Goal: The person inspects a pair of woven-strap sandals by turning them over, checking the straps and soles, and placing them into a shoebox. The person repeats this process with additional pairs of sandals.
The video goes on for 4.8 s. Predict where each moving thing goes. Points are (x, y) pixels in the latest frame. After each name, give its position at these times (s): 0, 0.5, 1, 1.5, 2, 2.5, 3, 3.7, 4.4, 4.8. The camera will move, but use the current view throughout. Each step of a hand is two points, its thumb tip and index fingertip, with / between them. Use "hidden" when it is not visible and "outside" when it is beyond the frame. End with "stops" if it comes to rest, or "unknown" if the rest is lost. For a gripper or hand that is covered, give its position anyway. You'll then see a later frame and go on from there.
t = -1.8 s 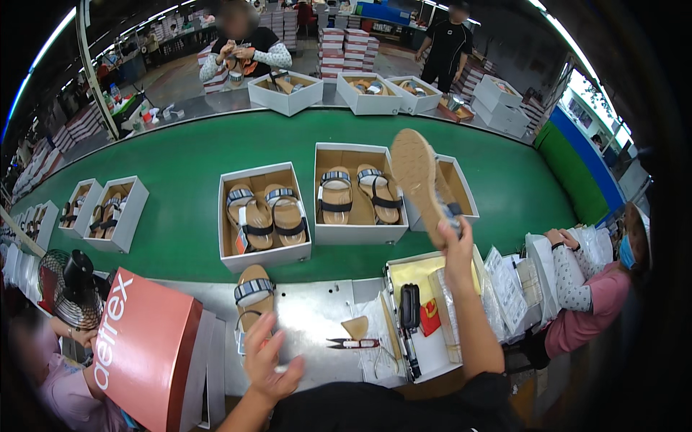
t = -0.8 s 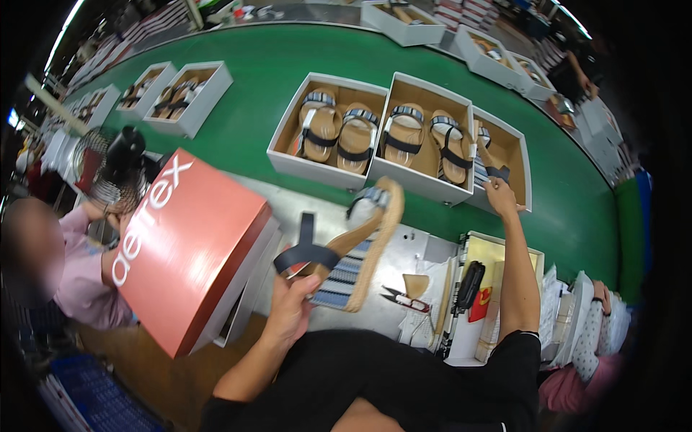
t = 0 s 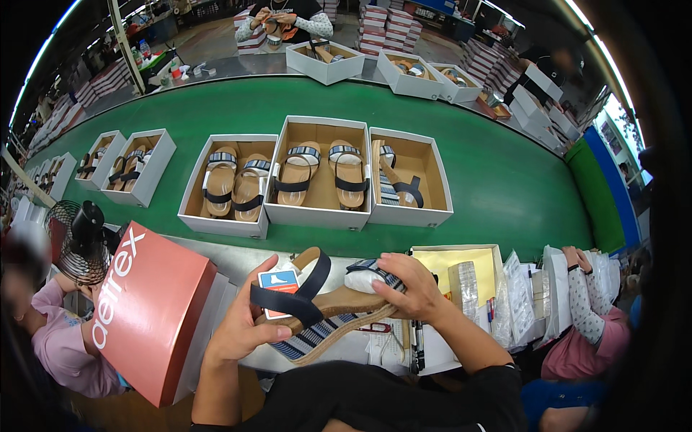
striped wedge sandal: (394, 178) (394, 178) (394, 178) (394, 178) (394, 178) (398, 97) (284, 81) (257, 92) stops
striped wedge sandal with tag: (330, 306) (429, 145) (421, 177) (424, 177) (426, 177) (424, 89) (304, 76) (282, 89) stops
white open shoebox: (409, 178) (409, 178) (409, 178) (409, 178) (409, 178) (402, 90) (293, 84) (278, 98) stops
striped wedge sandal with tag: (296, 174) (296, 174) (296, 174) (296, 174) (296, 174) (296, 174) (296, 174) (296, 174) (287, 242) (277, 323)
striped wedge sandal: (347, 174) (347, 174) (347, 174) (347, 174) (347, 174) (347, 174) (350, 173) (354, 172) (345, 227) (323, 295)
left hand: (288, 331)/(271, 260) (299, 286)/(309, 259) (317, 322)/(308, 299) (318, 324)/(312, 304) (320, 325)/(314, 308) (322, 323)/(316, 311) (319, 326)/(314, 315) (293, 281)/(281, 265) (267, 301)/(272, 270) (277, 363)/(272, 343)
right hand: (379, 296)/(372, 285) (428, 204)/(465, 172) (430, 179)/(441, 182) (407, 208)/(420, 209) (422, 204)/(419, 212) (427, 123)/(420, 126) (301, 85)/(301, 92) (319, 176)/(345, 170) (318, 260)/(313, 222) (297, 346)/(292, 316)

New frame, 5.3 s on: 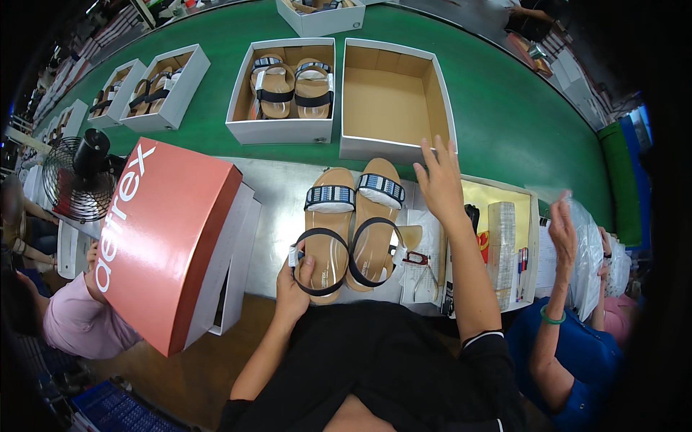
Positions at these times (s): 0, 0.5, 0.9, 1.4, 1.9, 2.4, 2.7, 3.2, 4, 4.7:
striped wedge sandal with tag: (325, 233) (323, 233) (322, 229) (322, 228) (334, 228) (326, 233) (325, 229) (328, 229) (342, 152) (335, 168)
striped wedge sandal: (374, 225) (371, 222) (398, 227) (401, 225) (434, 235) (434, 243) (434, 238) (424, 235) (456, 157) (408, 169)
white open shoebox: (397, 103) (410, 95) stops
left hand: (311, 259)/(306, 244) (313, 258)/(314, 249) (287, 257)/(323, 241) (284, 267)/(317, 246) (276, 243)/(297, 211) (315, 254)/(305, 209) (317, 250)/(306, 206) (317, 240)/(311, 203) (306, 185)/(324, 163) (305, 209)/(331, 191)
right hand: (422, 168)/(427, 143) (371, 249)/(373, 238) (407, 249)/(380, 242) (422, 243)/(394, 233) (456, 241)/(433, 225) (443, 249)/(446, 211) (448, 242)/(446, 211) (444, 235)/(444, 207) (467, 208)/(449, 184) (411, 215)/(385, 197)

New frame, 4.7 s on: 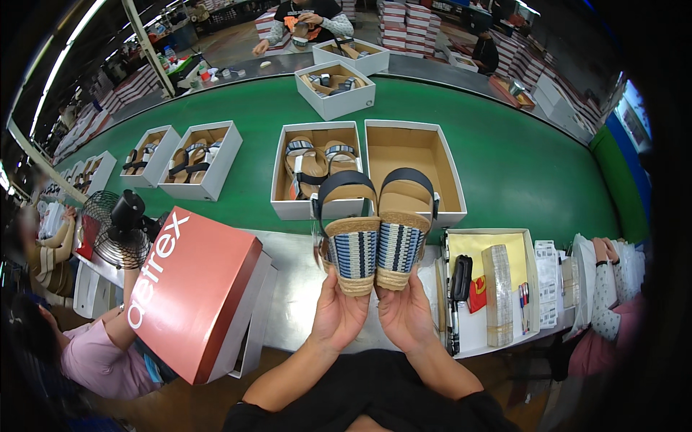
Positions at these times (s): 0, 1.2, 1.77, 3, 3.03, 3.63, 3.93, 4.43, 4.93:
striped wedge sandal with tag: (351, 235) (270, 266) (297, 318) (309, 323) (304, 324) (303, 322) (275, 296) (273, 294) (265, 285)
striped wedge sandal: (402, 230) (348, 254) stops
tan triangular rubber eraser: hidden hidden (373, 270) (368, 277) (371, 284) (364, 250) (358, 300) (367, 277) (345, 303)
left hand: (328, 269)/(348, 253) (296, 273)/(260, 239) (312, 308)/(300, 263) (331, 326)/(323, 270) (331, 325)/(323, 269) (331, 334)/(320, 269) (320, 318)/(299, 267) (315, 326)/(308, 276) (309, 318)/(308, 280)
right hand: (415, 268)/(392, 256) (415, 298)/(424, 274) (367, 285)/(380, 263) (352, 285)/(377, 260) (353, 291)/(380, 265) (352, 254)/(375, 219) (352, 304)/(371, 277) (350, 281)/(372, 242) (339, 301)/(351, 273)

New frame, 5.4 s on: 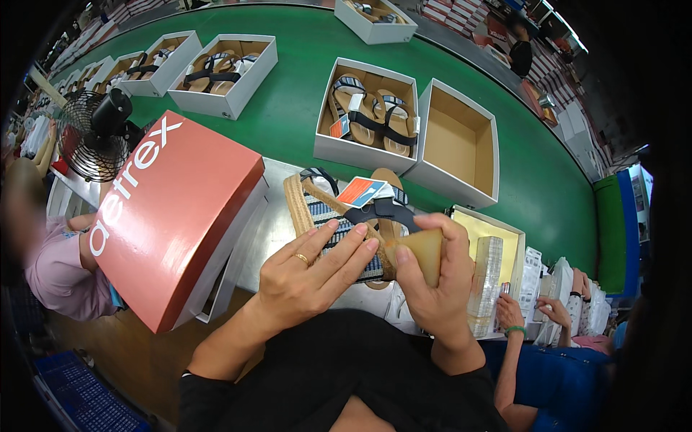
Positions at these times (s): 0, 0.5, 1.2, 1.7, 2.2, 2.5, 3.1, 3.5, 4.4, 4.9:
striped wedge sandal with tag: (341, 221) (304, 219) (284, 214) (284, 214) (284, 214) (284, 214) (284, 214) (284, 214) (284, 214) (275, 209)
striped wedge sandal: (387, 205) (387, 205) (361, 236) (351, 248) (358, 269) (380, 256) (352, 242) (350, 238) (333, 222) (314, 193)
tan triangular rubber eraser: (417, 254) (389, 271) (433, 210) (432, 254) (418, 246) (484, 236) (407, 242) (410, 261) (413, 233) (395, 246)
left hand: (345, 263)/(369, 240) (309, 261)/(271, 240) (368, 244)/(366, 184) (369, 248)/(351, 180) (364, 282)/(360, 208) (375, 290)/(380, 226) (361, 282)/(367, 237) (358, 293)/(373, 258) (336, 284)/(312, 242) (289, 260)/(256, 234)
right hand: (399, 248)/(417, 212) (381, 275)/(384, 247) (432, 197)/(437, 170) (412, 244)/(454, 212) (392, 229)/(427, 205) (450, 230)/(493, 203) (388, 243)/(410, 212) (405, 259)/(421, 231) (419, 236)/(427, 218) (374, 269)/(373, 251)

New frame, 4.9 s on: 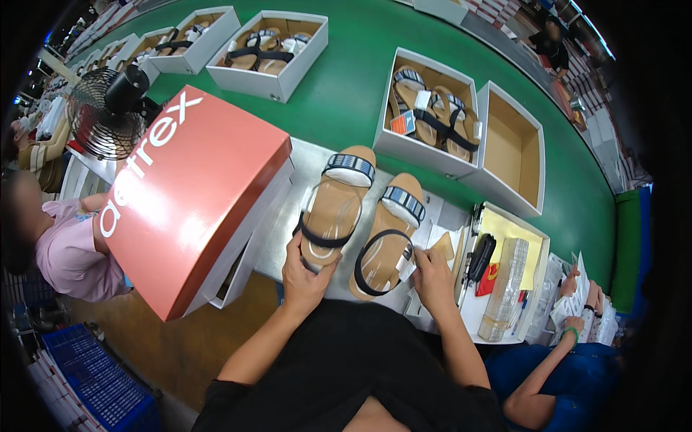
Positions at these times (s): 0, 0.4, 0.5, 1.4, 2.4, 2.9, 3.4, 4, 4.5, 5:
striped wedge sandal with tag: (336, 207) (287, 226) (291, 266) (333, 283) (329, 275) (324, 275) (319, 273) (297, 233) (285, 225) (300, 178)
red thread snips: (416, 262) (473, 236) (514, 236) (451, 297) (449, 291) (450, 288) (444, 287) (454, 273) (454, 288) (486, 261)
left hand: (335, 257)/(300, 227) (324, 220)/(289, 161) (320, 239)/(298, 172) (364, 245)/(372, 195) (354, 242)/(367, 195) (353, 245)/(366, 194) (350, 249)/(360, 195) (343, 262)/(346, 202) (338, 264)/(346, 218) (325, 227)/(305, 191)
right hand: (415, 268)/(417, 250) (473, 249)/(466, 225) (503, 252)/(493, 216) (416, 276)/(402, 272) (395, 273)/(390, 266) (393, 272)/(389, 262) (390, 269)/(385, 262) (380, 245)/(389, 245) (379, 258)/(382, 259) (419, 239)/(424, 228)

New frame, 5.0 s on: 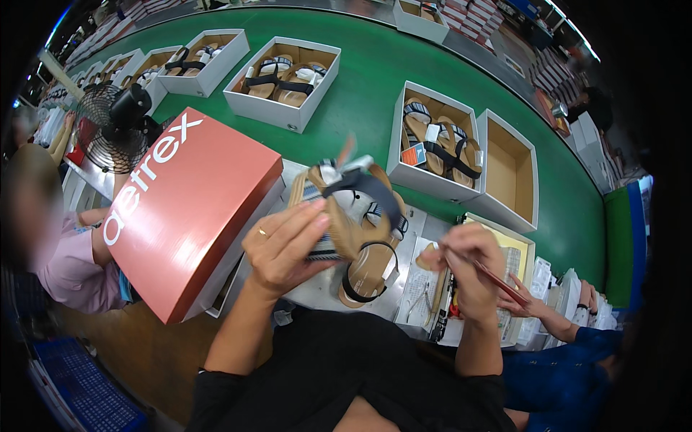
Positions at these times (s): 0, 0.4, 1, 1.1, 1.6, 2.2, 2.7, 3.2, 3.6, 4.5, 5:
striped wedge sandal with tag: (341, 211) (316, 226) (319, 217) (315, 211) (333, 223) (321, 202) (321, 198) (335, 216) (336, 210) (369, 159) (378, 172)
striped wedge sandal: (374, 254) (374, 254) (391, 236) (399, 236) (413, 237) (420, 219) (423, 217) (438, 233) (431, 228) (470, 184) (438, 191)
red thread snips: (492, 278) (407, 285) hidden hidden hidden hidden hidden hidden hidden (410, 277) hidden
left hand: (343, 253)/(327, 219) (323, 295)/(298, 274) (314, 244)/(315, 242) (303, 237)/(316, 234) (293, 251)/(331, 235) (300, 252)/(307, 223) (308, 241)/(300, 213) (315, 256)/(304, 215) (291, 249)/(317, 220) (340, 173)/(359, 158) (341, 202)/(369, 187)
right hand: (433, 262)/(440, 252) (407, 289)/(411, 268) (403, 263)/(386, 254) (412, 262)/(387, 251) (426, 256)/(388, 241) (421, 272)/(409, 238) (416, 260)/(444, 239) (425, 274)/(459, 248) (432, 307)/(433, 241) (482, 230)/(472, 206) (442, 233)/(423, 210)

